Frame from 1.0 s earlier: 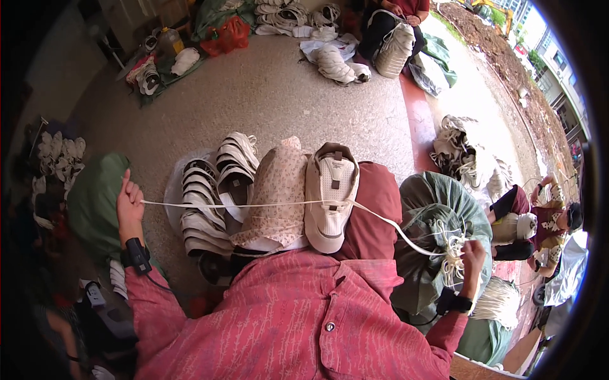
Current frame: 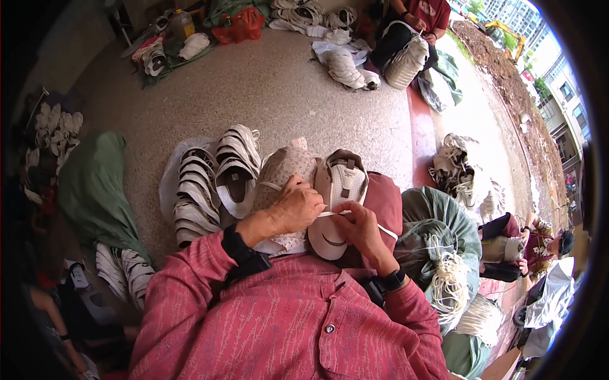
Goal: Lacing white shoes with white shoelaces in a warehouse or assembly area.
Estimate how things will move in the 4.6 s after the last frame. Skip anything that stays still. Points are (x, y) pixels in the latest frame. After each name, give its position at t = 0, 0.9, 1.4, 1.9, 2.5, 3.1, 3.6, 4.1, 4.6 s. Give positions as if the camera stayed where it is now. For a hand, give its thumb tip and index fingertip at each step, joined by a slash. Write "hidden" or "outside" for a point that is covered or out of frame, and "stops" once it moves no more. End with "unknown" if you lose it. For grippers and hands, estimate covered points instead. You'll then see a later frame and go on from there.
white shoelace: (328, 214) (324, 211) (321, 216) (319, 216) (344, 211) (352, 205) (352, 204) (374, 219) (358, 210)
left hand: (322, 207)/(315, 210) (319, 205)/(334, 187) (316, 209)/(327, 193) (319, 209)/(326, 192) (335, 219)/(328, 205) (332, 214)/(325, 212) (350, 195)/(351, 187) (347, 236)/(355, 212) (326, 163)/(328, 162)
right hand: (335, 218)/(336, 213) (344, 198)/(342, 192) (336, 207)/(333, 198) (334, 207)/(331, 200) (370, 177)/(369, 176) (476, 164)/(476, 168) (500, 189)/(499, 183) (549, 255)/(553, 237) (516, 249)/(518, 238)

